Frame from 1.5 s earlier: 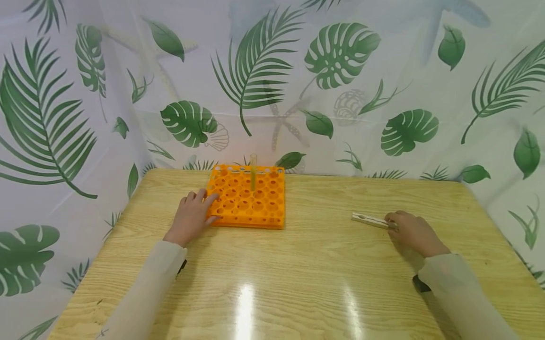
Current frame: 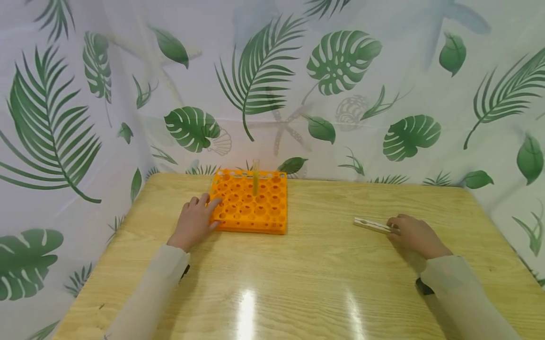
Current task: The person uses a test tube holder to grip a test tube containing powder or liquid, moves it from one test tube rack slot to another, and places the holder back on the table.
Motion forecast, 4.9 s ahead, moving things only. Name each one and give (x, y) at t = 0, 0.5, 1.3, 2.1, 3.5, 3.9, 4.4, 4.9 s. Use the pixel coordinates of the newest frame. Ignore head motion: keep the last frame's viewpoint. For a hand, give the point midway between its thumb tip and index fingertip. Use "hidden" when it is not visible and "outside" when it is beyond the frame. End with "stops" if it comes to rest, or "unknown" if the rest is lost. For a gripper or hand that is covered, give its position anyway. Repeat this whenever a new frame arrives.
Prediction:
wooden test tube holder: (379, 226) (379, 226) (382, 201) (380, 170) (342, 151) (333, 153) (325, 154) (313, 154)
right hand: (385, 227) (384, 226) (386, 202) (392, 179) (364, 162) (355, 163) (348, 164) (337, 163)

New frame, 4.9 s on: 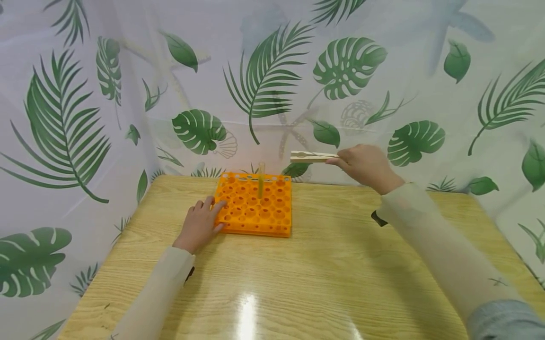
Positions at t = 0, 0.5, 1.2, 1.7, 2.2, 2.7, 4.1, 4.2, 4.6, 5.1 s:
wooden test tube holder: (318, 158) (311, 157) (299, 155) (288, 156) (281, 157) (279, 158) (278, 163) stops
right hand: (342, 167) (334, 166) (322, 165) (312, 164) (304, 165) (302, 167) (300, 171) (300, 171) (300, 172) (295, 172)

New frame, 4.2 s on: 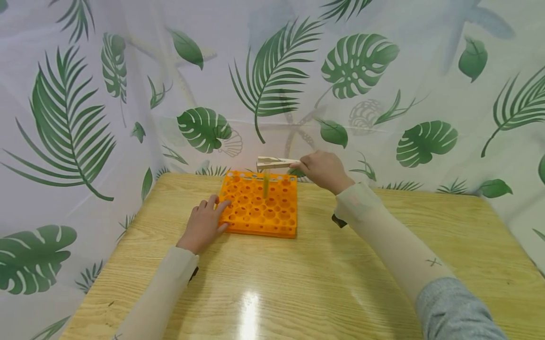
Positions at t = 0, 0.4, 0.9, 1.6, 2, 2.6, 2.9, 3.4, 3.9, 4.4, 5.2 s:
wooden test tube holder: (284, 163) (283, 165) (283, 167) (283, 171) (283, 171) (282, 174) (281, 176) (281, 178) (282, 182) (281, 185) (281, 188)
right hand: (307, 171) (306, 173) (301, 172) (306, 178) (307, 179) (304, 181) (303, 183) (303, 185) (304, 187) (302, 190) (302, 192)

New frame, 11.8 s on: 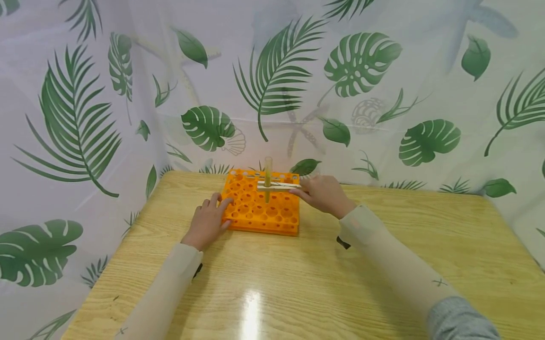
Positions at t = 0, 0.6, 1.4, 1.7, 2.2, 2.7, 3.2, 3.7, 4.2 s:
wooden test tube holder: (284, 186) (282, 189) (283, 193) (286, 192) (288, 193) (291, 196) (293, 196) stops
right hand: (306, 192) (306, 195) (307, 197) (308, 198) (311, 198) (315, 201) (315, 201) (318, 203) (320, 204)

